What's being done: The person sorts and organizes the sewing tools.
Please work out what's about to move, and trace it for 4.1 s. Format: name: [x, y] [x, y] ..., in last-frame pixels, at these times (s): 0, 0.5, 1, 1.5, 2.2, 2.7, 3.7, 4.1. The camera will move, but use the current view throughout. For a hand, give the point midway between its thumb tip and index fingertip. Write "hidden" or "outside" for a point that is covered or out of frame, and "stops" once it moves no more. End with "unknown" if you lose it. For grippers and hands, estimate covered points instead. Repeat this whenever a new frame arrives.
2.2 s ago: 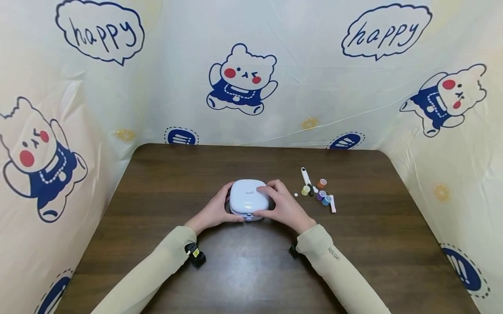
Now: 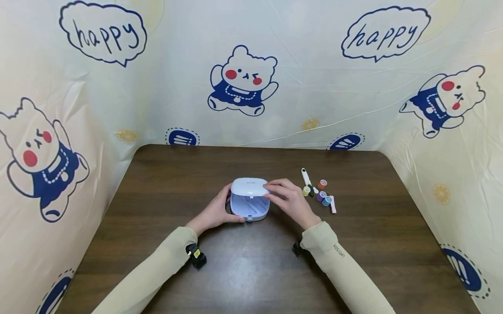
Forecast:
right hand: [257, 194] [259, 187] [261, 179] [262, 172] [262, 166] stops

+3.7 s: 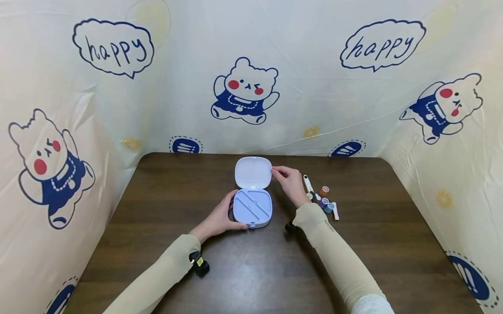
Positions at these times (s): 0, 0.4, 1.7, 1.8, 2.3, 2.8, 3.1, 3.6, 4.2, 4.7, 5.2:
light blue inner tray: [252, 207] [252, 207] [252, 208] [252, 208] [253, 208] [253, 208] [253, 207] [258, 206] [273, 205] [288, 204] [308, 200]
right hand: [263, 170] [265, 172] [251, 209] [250, 210] [251, 213] [251, 211] [251, 211] [257, 209] [272, 208] [287, 208] [306, 204]

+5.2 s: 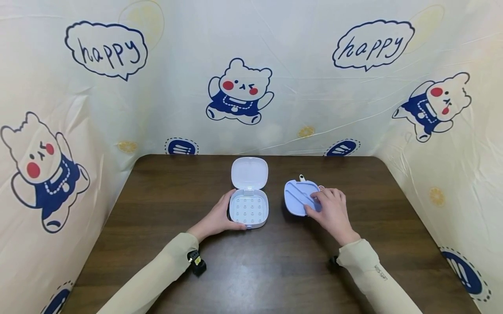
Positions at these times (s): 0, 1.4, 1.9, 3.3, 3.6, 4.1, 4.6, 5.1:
light blue inner tray: [303, 198] [342, 191] [350, 194] [351, 197] stops
right hand: [302, 203] [341, 197] [349, 199] [351, 200] [349, 198] [339, 200] [330, 205] [323, 208]

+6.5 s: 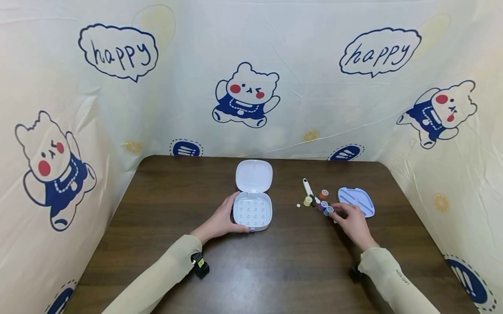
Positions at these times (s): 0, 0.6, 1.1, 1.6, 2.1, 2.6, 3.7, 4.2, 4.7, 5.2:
blue thread spool: [329, 211] [328, 211] [330, 211] [329, 210] [320, 209] [310, 209] [289, 205] [281, 203] [274, 200] [269, 200]
right hand: [324, 211] [324, 211] [326, 212] [325, 212] [316, 211] [305, 211] [283, 206] [276, 204] [268, 201] [263, 200]

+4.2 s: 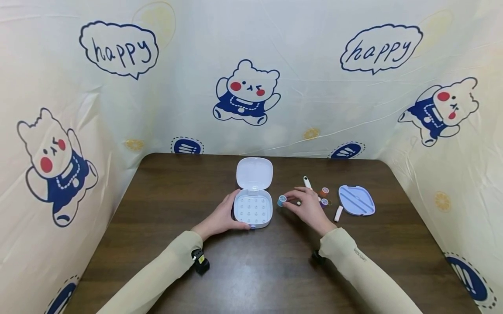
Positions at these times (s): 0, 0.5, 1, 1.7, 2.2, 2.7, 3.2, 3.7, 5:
blue thread spool: [281, 201] [274, 197] [269, 197] [265, 197] stops
right hand: [276, 202] [268, 199] [263, 198] [258, 198] [256, 198] [256, 198] [256, 198] [257, 198] [276, 199]

